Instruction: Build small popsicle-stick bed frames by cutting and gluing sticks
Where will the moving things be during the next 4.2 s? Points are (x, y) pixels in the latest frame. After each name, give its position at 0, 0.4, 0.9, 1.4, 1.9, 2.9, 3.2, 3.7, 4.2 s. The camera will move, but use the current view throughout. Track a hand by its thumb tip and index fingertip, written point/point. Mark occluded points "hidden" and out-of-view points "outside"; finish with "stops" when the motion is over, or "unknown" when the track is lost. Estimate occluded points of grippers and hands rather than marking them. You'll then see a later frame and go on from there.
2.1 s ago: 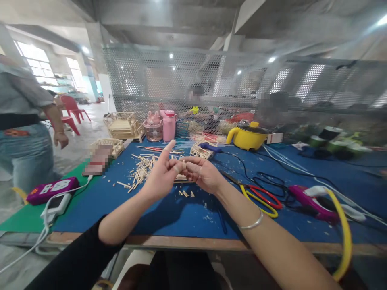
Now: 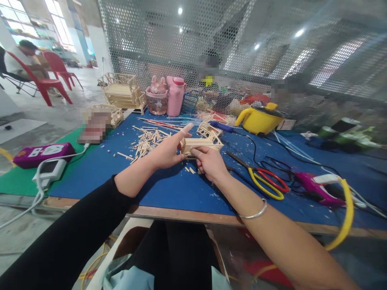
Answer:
left hand: (182, 156)/(193, 125) (181, 156)/(193, 125) (181, 156)/(192, 125) (181, 156)/(194, 126) (182, 155)/(194, 126) (182, 156)/(195, 126) (183, 157)/(196, 127) (154, 117)/(150, 103) unknown
right hand: (190, 149)/(189, 150) (190, 150)/(189, 151) (191, 150)/(190, 152) (191, 149)/(191, 151) (191, 151)/(189, 151) (192, 153)/(189, 152) (195, 157)/(188, 150) (243, 131)/(237, 132) (287, 129)/(297, 121)

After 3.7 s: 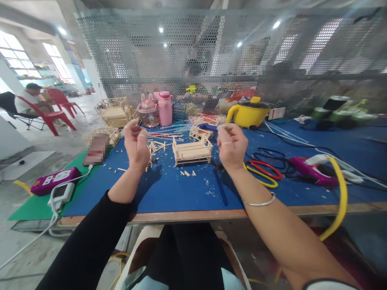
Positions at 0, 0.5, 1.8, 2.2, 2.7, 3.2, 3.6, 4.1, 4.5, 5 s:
short wooden stick piece: hidden hidden (179, 147) (181, 149) (184, 152) (186, 150) (187, 148) (189, 145) (185, 147) (163, 141)
right hand: (220, 130)/(216, 132) (257, 122)/(263, 114) (178, 146)/(182, 150) (183, 150)/(181, 150) (185, 152)/(184, 153) (184, 152)/(183, 153) (182, 153)/(182, 154) (188, 146)/(186, 147) (188, 147)/(185, 148) (204, 122)/(206, 120)

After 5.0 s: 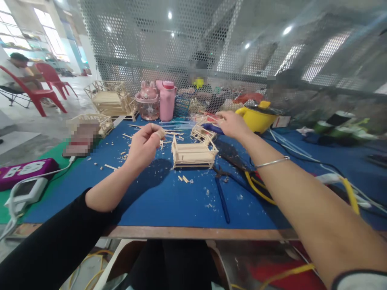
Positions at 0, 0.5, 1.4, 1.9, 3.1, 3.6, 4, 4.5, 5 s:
blue hot glue gun: (214, 128) (220, 107) (329, 112) hidden (209, 165) (211, 165) (215, 164) (216, 165) (259, 115)
left hand: (163, 133)/(163, 137) (173, 139)/(174, 144) stops
right hand: (210, 122)/(212, 120) (217, 110)/(221, 111) (293, 129)/(290, 130) unknown

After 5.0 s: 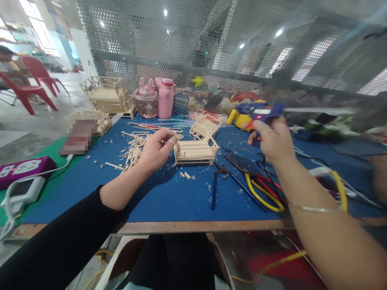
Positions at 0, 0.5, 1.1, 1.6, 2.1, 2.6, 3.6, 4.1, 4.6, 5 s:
blue hot glue gun: (260, 111) (214, 121) (217, 123) stops
short wooden stick piece: hidden hidden (191, 142) (190, 146) (191, 152) hidden hidden (186, 152) hidden hidden
left hand: (177, 137)/(178, 140) (181, 142)/(183, 143) (184, 145)/(188, 142) (187, 149)/(190, 145) (174, 149)/(179, 129) (174, 158)/(188, 129) (176, 157)/(187, 131) (177, 157)/(187, 132) stops
right hand: (252, 123)/(251, 120) (212, 125)/(211, 117) (198, 139)/(195, 140) (192, 149)/(191, 151) (193, 151)/(192, 155) (191, 151)/(190, 159) (189, 152)/(190, 155) (193, 155)/(191, 153) (191, 158)/(185, 152) (187, 158)/(179, 153)

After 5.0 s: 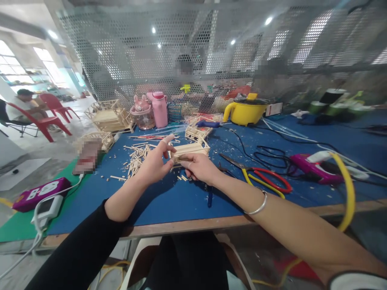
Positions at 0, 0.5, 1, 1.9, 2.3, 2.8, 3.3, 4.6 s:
small wooden stick bed frame: (190, 152) (190, 152) (190, 153) (190, 153) (190, 153) (188, 154) (182, 156) (179, 158)
left hand: (171, 160)/(174, 137) (172, 160)/(176, 137) (173, 161)/(177, 138) (174, 157)/(174, 136) (174, 158)/(176, 138) (161, 148)/(163, 132) (158, 145)/(159, 135) (162, 154)/(171, 145)
right hand: (180, 162)/(173, 158) (180, 162)/(174, 159) (179, 159)/(176, 158) (180, 160)/(174, 156) (179, 159)/(174, 157) (182, 160)/(181, 159) (194, 144)/(184, 133) (189, 156)/(181, 156)

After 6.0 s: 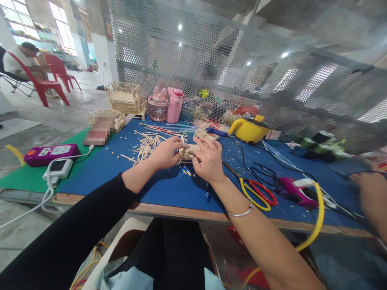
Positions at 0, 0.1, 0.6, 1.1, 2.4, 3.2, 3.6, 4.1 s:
left hand: (179, 154)/(190, 147) (179, 154)/(189, 148) (182, 156)/(189, 148) (183, 155)/(189, 150) (185, 152)/(193, 138) (173, 120)/(168, 133) (175, 131)/(174, 135) (183, 136)/(183, 132)
right hand: (194, 156)/(190, 156) (194, 156)/(190, 156) (198, 155)/(194, 140) (196, 156)/(193, 140) (214, 142)/(208, 149) (233, 135)/(232, 152) (229, 139)/(225, 138) (211, 191)/(204, 177)

